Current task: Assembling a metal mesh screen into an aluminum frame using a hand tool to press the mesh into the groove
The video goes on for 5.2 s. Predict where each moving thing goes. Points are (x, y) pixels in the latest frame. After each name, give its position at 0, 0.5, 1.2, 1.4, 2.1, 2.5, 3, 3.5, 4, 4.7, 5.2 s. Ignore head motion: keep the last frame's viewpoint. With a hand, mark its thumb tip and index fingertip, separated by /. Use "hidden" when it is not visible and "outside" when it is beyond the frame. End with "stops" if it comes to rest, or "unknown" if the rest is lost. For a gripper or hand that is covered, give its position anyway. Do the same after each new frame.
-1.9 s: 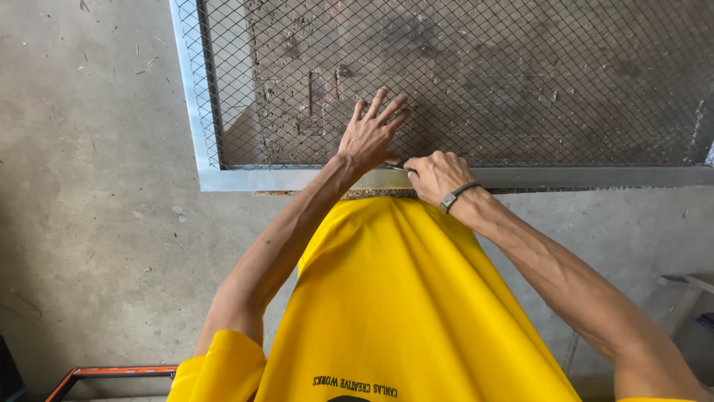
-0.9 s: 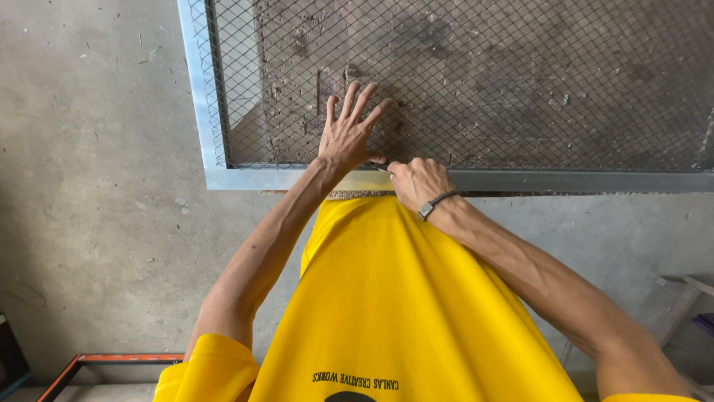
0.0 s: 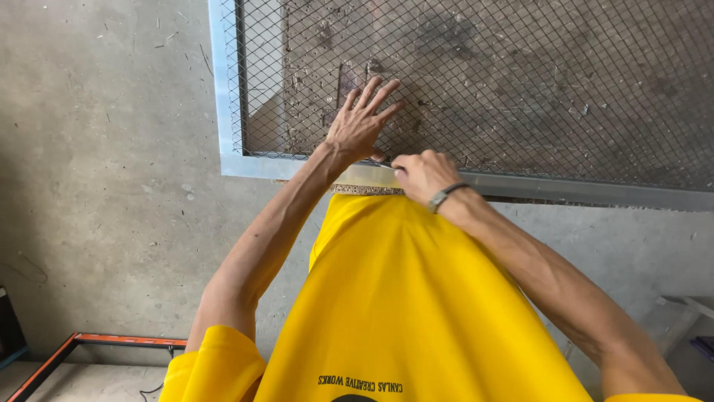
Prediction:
black-handled screwdriver: (396, 168) (416, 170) (489, 172) (546, 194) outside outside outside (663, 191) (626, 186) (611, 182) (616, 187)
left hand: (376, 166)/(403, 105) (381, 166)/(402, 103) (379, 165)/(407, 107) (403, 151)/(405, 111) (563, 145)/(569, 116) (604, 149)/(609, 124) (611, 173)/(644, 108) (606, 177)/(643, 109) (608, 177)/(641, 113) (587, 182)/(632, 119) (577, 181)/(624, 123)
right hand: (398, 172)/(395, 173) (418, 171)/(412, 166) (489, 182)/(481, 163) (539, 203)/(547, 180) outside outside outside (666, 192)/(649, 182) (634, 191)/(621, 183) (624, 189)/(615, 191) (619, 189)/(606, 180)

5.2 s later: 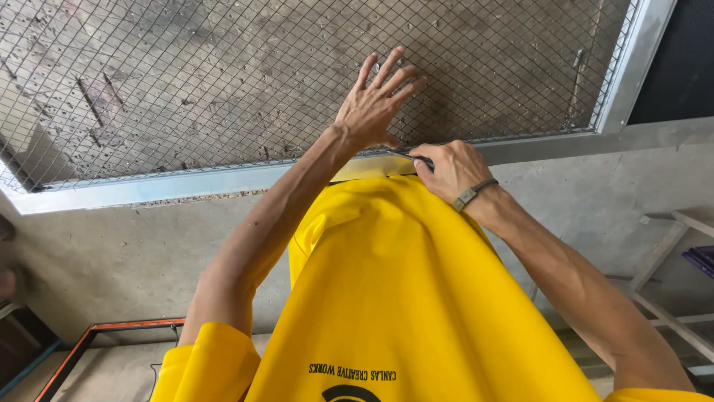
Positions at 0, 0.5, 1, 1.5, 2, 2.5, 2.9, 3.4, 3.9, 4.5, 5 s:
black-handled screwdriver: (419, 159) (406, 164) (385, 157) (390, 161) (378, 160) (369, 157) (372, 164) (358, 155) (362, 163) (367, 161) (346, 166)
left hand: (398, 151)/(425, 78) (378, 153)/(377, 76) (379, 155)/(377, 79) (365, 155)/(377, 80) (366, 156)/(376, 80) (364, 153)/(375, 80) (363, 154)/(376, 80) (362, 153)/(375, 79) (349, 153)/(352, 75) stops
right hand: (418, 163)/(413, 151) (407, 167)/(401, 156) (395, 162)/(398, 166) (390, 163)/(387, 154) (382, 165)/(378, 156) (387, 166)/(385, 165) (378, 169)/(373, 159) (372, 165)/(370, 159) (364, 167)/(358, 157) (365, 162)/(359, 156) (353, 165)/(352, 164)

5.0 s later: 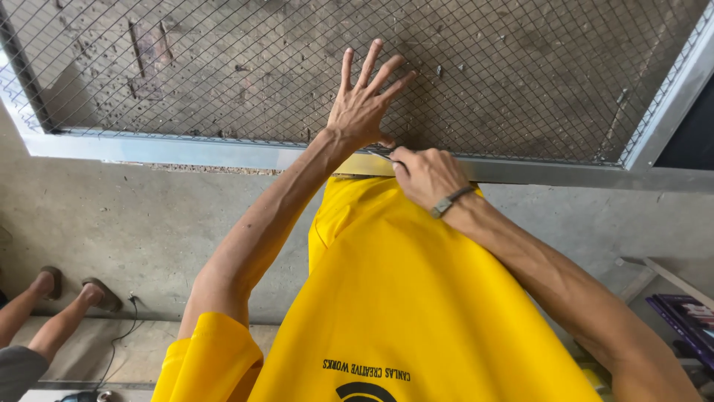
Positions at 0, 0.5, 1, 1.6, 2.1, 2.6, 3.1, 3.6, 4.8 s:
black-handled screwdriver: (392, 160) (383, 154) (376, 150) (585, 211) (672, 206) (676, 187) (662, 203) (643, 190) outside
left hand: (393, 149)/(415, 71) (391, 147)/(416, 69) (389, 147)/(419, 74) (480, 132)/(504, 91) (619, 157)/(656, 117) (624, 163)/(658, 115) (620, 167)/(639, 118) (619, 165)/(637, 117) (689, 56)/outside
right hand: (401, 160)/(397, 159) (395, 160)/(395, 158) (374, 165)/(369, 163) (581, 213)/(588, 199) (671, 211)/(672, 193) (675, 193)/(675, 174) (662, 210)/(657, 190) (653, 198)/(637, 186) outside

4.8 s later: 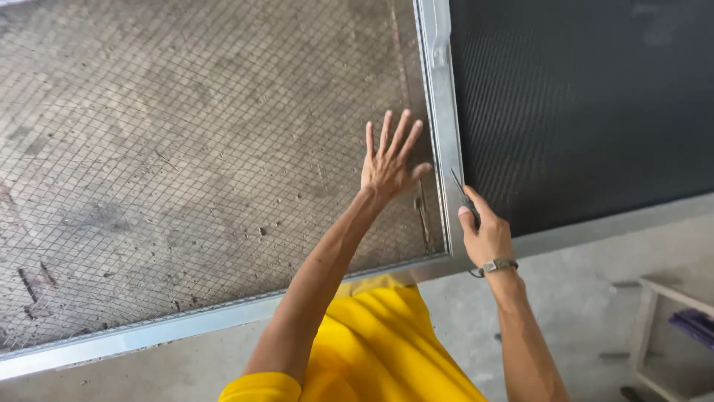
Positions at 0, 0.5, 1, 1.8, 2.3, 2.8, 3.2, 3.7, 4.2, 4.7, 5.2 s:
black-handled screwdriver: (465, 199) (440, 100) (422, 19) (425, 1) outside outside outside outside outside outside outside
left hand: (431, 170)/(421, 122) (418, 96)/(416, 62) (416, 38)/(409, 4) (414, 31)/outside (419, 22)/outside (414, 32)/outside (415, 33)/outside (417, 41)/outside (413, 42)/outside stops
right hand: (466, 211)/(465, 185) (439, 109)/(438, 91) (420, 28)/(426, 2) (425, 4)/outside (423, 5)/outside outside outside outside outside outside outside

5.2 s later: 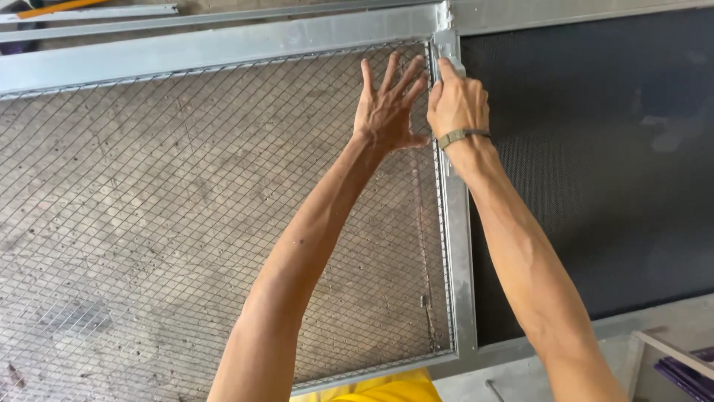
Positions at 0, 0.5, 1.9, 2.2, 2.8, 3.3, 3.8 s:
black-handled screwdriver: (438, 74) (435, 74) (446, 69) (441, 69) (458, 89) (449, 169) (441, 135)
left hand: (430, 146)/(429, 73) (431, 145)/(427, 73) (431, 145)/(428, 73) (432, 144)/(429, 71) (431, 142)/(429, 69) (429, 138)/(429, 103) (425, 134)/(430, 102)
right hand: (443, 81)/(444, 59) (445, 84)/(437, 57) (448, 78)/(444, 59) (443, 78)/(440, 56) (462, 97)/(454, 79) (448, 179)/(451, 154) (443, 141)/(443, 122)

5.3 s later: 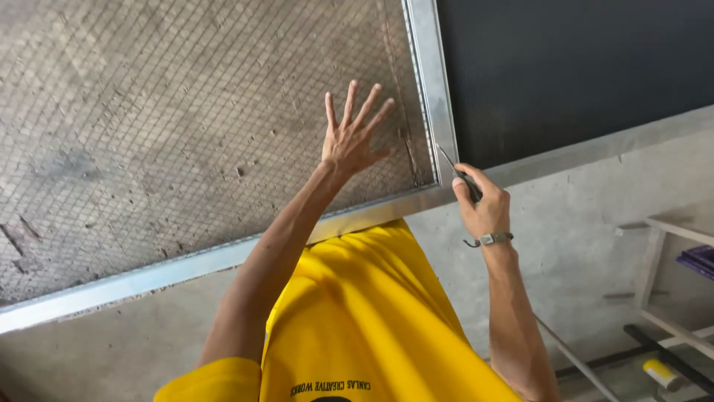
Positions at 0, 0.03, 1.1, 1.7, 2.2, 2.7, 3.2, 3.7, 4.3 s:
black-handled screwdriver: (464, 178) (465, 183) (408, 198) (425, 198) (396, 199) (403, 201) (384, 202) (378, 205) (374, 215)
left hand: (390, 152)/(393, 101) (392, 152)/(393, 100) (401, 193)/(385, 117) (398, 196)/(385, 118) (398, 195)/(385, 119) (385, 200)/(380, 129) (385, 200)/(381, 132) (377, 200)/(381, 133) (342, 208)/(341, 152)
right hand: (457, 181)/(456, 167) (456, 186)/(452, 173) (412, 198)/(422, 211) (421, 197)/(416, 194) (407, 201)/(409, 209) (398, 201)/(396, 197) (392, 202)/(387, 205) (383, 208)/(392, 214) (370, 217)/(367, 208)

